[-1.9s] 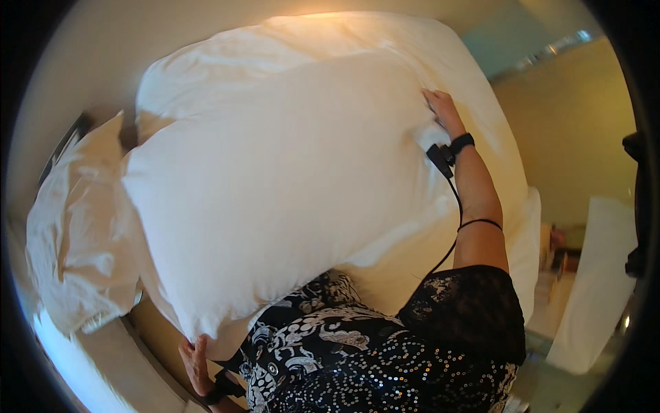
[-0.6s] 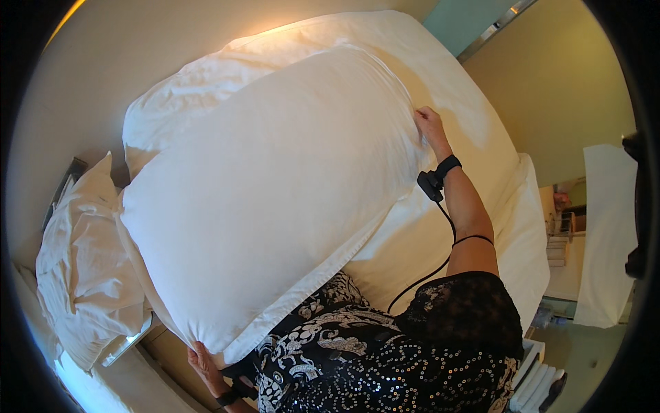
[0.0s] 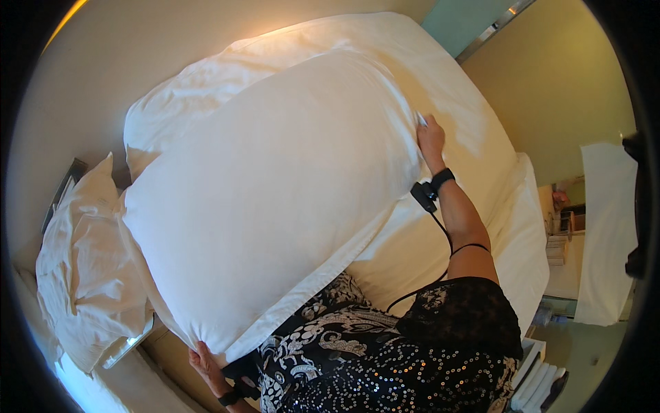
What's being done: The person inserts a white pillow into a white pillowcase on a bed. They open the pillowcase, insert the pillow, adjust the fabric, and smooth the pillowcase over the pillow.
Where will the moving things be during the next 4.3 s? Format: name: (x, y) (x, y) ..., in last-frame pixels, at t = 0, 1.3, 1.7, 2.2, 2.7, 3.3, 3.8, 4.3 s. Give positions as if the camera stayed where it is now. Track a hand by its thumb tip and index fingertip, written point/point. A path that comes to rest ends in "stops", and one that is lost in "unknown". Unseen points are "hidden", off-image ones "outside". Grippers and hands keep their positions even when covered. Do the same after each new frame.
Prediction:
pillow in white pillowcase: (268, 192) (234, 226) (234, 218) (207, 386) (270, 56) (236, 81) stops
white pillowcase with blue logo: (88, 263) (88, 263) (88, 263) (88, 263) (88, 263) (88, 263) (86, 266) (109, 307)
left hand: (199, 340)/(201, 334) (186, 343)/(204, 322) (187, 320)/(187, 303) (163, 372)/(165, 345) (146, 224)/(152, 204) (180, 336)/(183, 327) (147, 303)/(150, 294) (184, 353)/(172, 336)
right hand: (420, 125)/(423, 127) (388, 188)/(366, 195) (378, 146)/(362, 143) (469, 96)/(448, 78) (342, 45)/(351, 31) (282, 184)/(270, 161) (167, 252)/(150, 235) (193, 297)/(194, 300)

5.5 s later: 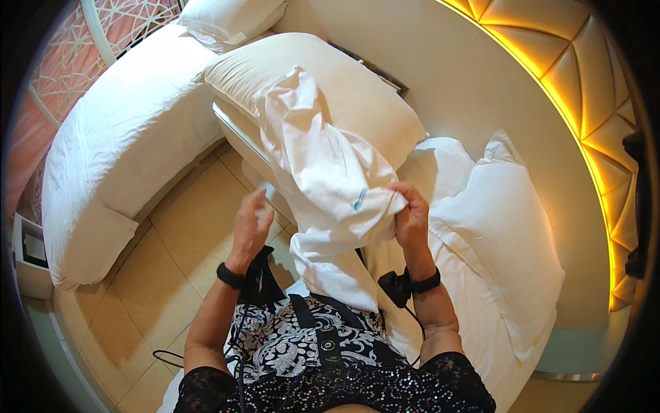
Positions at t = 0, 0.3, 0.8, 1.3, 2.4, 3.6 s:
white pillowcase with blue logo: (328, 191) (332, 207) (363, 249) (368, 258) (330, 260) (341, 271)
left hand: (272, 213)/(267, 195) (282, 133)/(274, 106) (277, 154)/(276, 146) (289, 264)/(287, 246) (176, 195)/(183, 194) (139, 219)/(144, 209)
right hand: (393, 195)/(385, 188) (386, 224)/(375, 222) (435, 254)/(428, 252) (484, 264)/(473, 262) (411, 296)/(402, 295) (405, 342)/(408, 336)

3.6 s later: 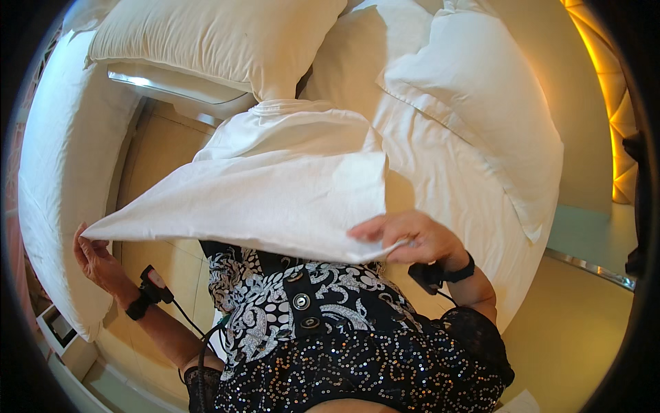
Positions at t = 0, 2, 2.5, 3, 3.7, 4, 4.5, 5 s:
white pillowcase with blue logo: (278, 186) (148, 98) (114, 124) (75, 163) (454, 132) (509, 201) (453, 162) (411, 125)
bare cream pillow: (222, 39) (222, 39) (222, 39) (222, 39) (222, 39) (222, 39) (222, 39) (225, 10)
right hand: (391, 260)/(393, 251) (283, 106)/(284, 83) (269, 140)/(269, 143) (203, 227)/(196, 213) (603, 212)/(599, 175) (574, 214)/(574, 208) (379, 74)/(384, 72) (311, 65)/(303, 67)

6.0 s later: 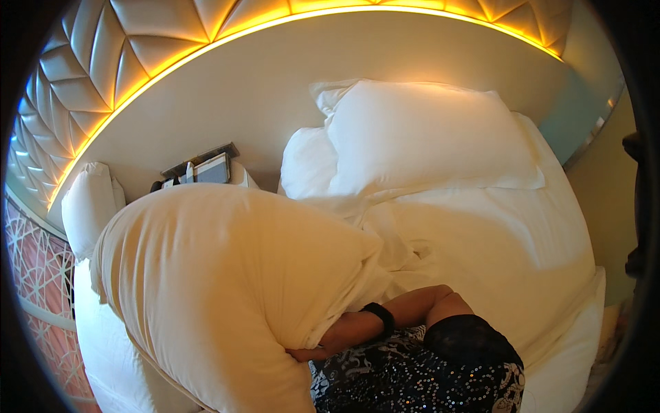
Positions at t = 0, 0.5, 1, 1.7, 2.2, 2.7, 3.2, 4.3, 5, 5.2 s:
white pillowcase with blue logo: (397, 253) (415, 334) (403, 313) (526, 232) (484, 212) (477, 193) (466, 163) (181, 334) (195, 370) (195, 367)
bare cream pillow: (222, 284) (373, 238) (364, 261) (354, 263) (344, 263) (390, 249) (331, 276) stops
left hand: (108, 236)/(114, 216) (256, 222)/(281, 213) (329, 316)/(345, 304) (280, 331)/(287, 318) (292, 323)/(297, 318) (437, 313)/(424, 308) (357, 298)/(356, 285) (80, 324)/(87, 306) (135, 363)/(139, 351) (140, 366)/(146, 352)
right hand: (294, 353)/(273, 341) (387, 307)/(379, 303) (382, 313)/(382, 316) (575, 143)/(567, 140) (434, 211)/(437, 212) (481, 163)/(476, 169) (450, 113)/(446, 112) (277, 237)/(258, 205) (154, 338)/(161, 341) (157, 340)/(163, 341)

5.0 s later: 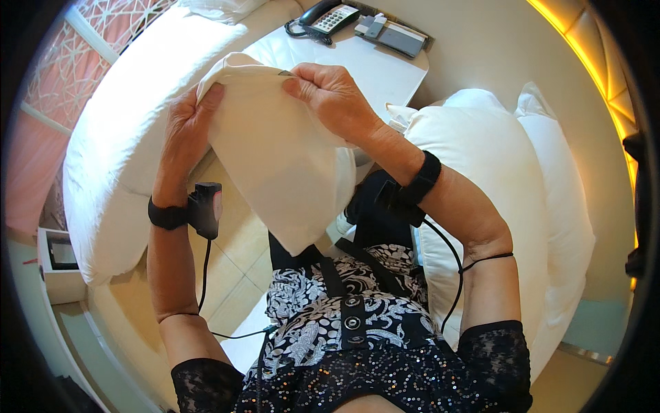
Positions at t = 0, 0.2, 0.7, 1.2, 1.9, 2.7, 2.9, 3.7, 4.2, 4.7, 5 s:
white pillowcase with blue logo: (280, 150) (284, 147) (285, 159) (306, 152) (304, 143) (300, 160) (308, 156) (302, 165) (300, 159) (308, 155) (308, 163)
left hand: (219, 85)/(232, 82) (221, 92)/(238, 89) (248, 103)/(268, 108) (247, 123)/(251, 118) (230, 117)/(236, 113) (270, 145)/(253, 104) (291, 202)/(270, 154) (289, 155)/(288, 131) (274, 125)/(279, 117) (296, 150)/(289, 136) (251, 147)/(250, 144)
right hand: (284, 83)/(279, 94) (285, 88)/(280, 96) (303, 119)/(290, 97) (298, 88)/(286, 93) (347, 87)/(337, 90) (285, 118)/(281, 123) (293, 112)/(289, 119) (315, 116)/(300, 127) (325, 149)/(314, 109) (329, 110)/(322, 103) (321, 123)/(316, 114)

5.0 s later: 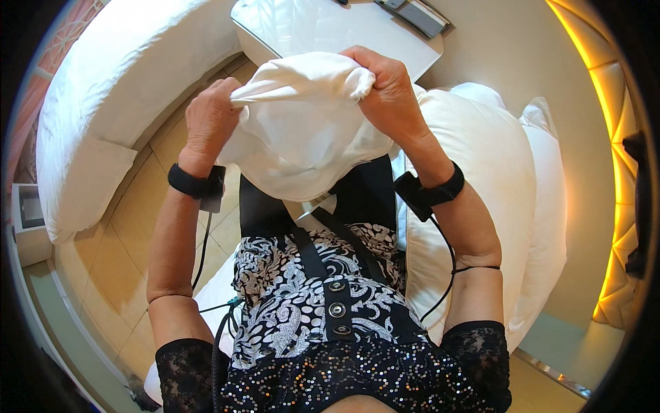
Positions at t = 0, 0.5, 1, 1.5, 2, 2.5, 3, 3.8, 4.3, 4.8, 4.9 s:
white pillowcase with blue logo: (304, 122) (303, 114) (304, 116) (285, 127) (257, 152) (260, 195) (264, 217) (252, 220) (252, 207) (250, 202) (251, 202)
left hand: (237, 96)/(237, 92) (222, 102)/(224, 93) (195, 97)/(194, 79) (174, 131)/(175, 115) (206, 161)/(205, 150) (215, 214)/(216, 204) (248, 247)/(248, 236) (175, 200)/(183, 203) (209, 231)/(195, 212) (266, 231)/(247, 207) (262, 232)/(246, 212)
right hand: (333, 79)/(328, 67) (376, 81)/(374, 71) (337, 89)/(330, 66) (314, 83)/(318, 72) (260, 155)/(259, 126) (278, 217)/(277, 210) (291, 260)/(280, 260) (296, 268)/(280, 268) (276, 239)/(264, 236) (269, 240)/(260, 236) (270, 242)/(262, 237)

